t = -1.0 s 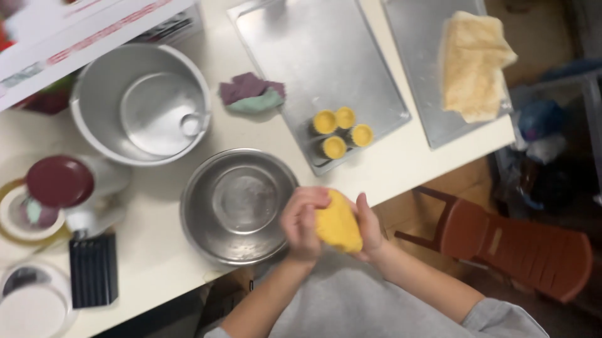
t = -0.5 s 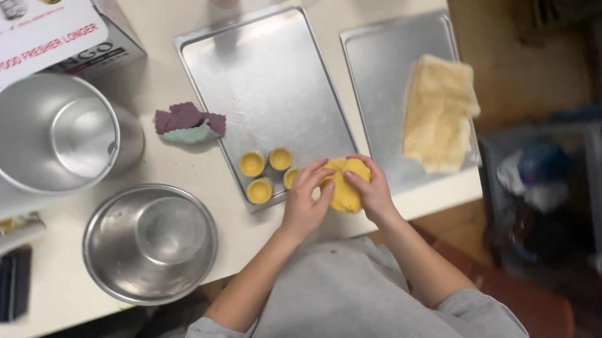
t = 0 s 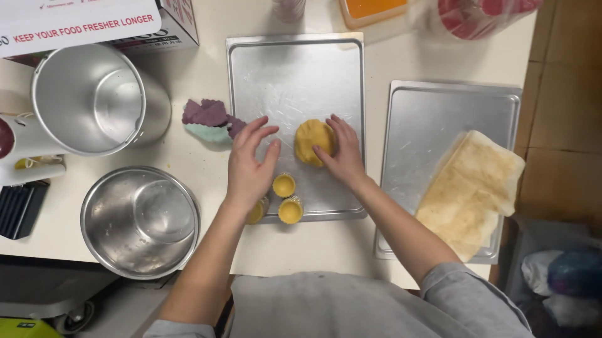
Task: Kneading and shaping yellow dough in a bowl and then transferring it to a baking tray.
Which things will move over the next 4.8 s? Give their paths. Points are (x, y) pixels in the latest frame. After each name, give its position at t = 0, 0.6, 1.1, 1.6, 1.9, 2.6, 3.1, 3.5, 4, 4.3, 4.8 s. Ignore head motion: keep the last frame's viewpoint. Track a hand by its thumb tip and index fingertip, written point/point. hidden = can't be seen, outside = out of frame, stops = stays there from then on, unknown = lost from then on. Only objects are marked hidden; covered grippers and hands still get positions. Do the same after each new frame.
yellow dough: (315, 143) (316, 138) (313, 140) (317, 156) (314, 153) (309, 146) (308, 144) (311, 151) (308, 140) (312, 137) (317, 149)
left hand: (279, 142)/(278, 129) (358, 141)/(357, 109) (356, 136)/(351, 101) (335, 133)/(328, 111) (338, 141)/(340, 110) (338, 134)/(337, 108) (337, 141)/(344, 114) (340, 130)/(351, 106) (341, 128)/(351, 100) (334, 116)/(343, 90) (334, 125)/(338, 97)
right hand: (315, 148)/(327, 120) (281, 144)/(297, 98) (282, 148)/(296, 100) (302, 154)/(329, 118) (300, 151)/(317, 113) (323, 152)/(353, 121) (311, 148)/(334, 122) (306, 143)/(331, 121) (307, 140)/(324, 117) (302, 145)/(326, 119) (282, 160)/(303, 125)

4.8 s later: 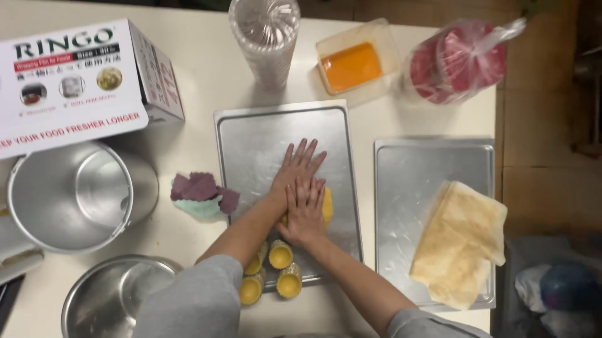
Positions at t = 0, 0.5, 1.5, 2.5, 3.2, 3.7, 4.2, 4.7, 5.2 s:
yellow dough: (307, 207) (300, 200) (307, 196) (310, 197) (312, 199) (336, 214) (345, 294) (379, 317) (344, 223)
left hand: (322, 179)/(323, 151) (351, 214)/(352, 176) (316, 166)/(310, 162) (304, 201)/(301, 171) (305, 196)/(306, 178) (306, 192)/(324, 186) (303, 266)/(346, 250) (352, 299)/(388, 292) (329, 213)/(317, 195)
right hand: (272, 221)/(290, 184) (372, 211)/(362, 210) (331, 197)/(342, 179) (308, 196)/(323, 169) (319, 204)/(315, 185) (352, 221)/(344, 195) outside/(353, 318) (407, 305)/(392, 277) (367, 227)/(364, 201)

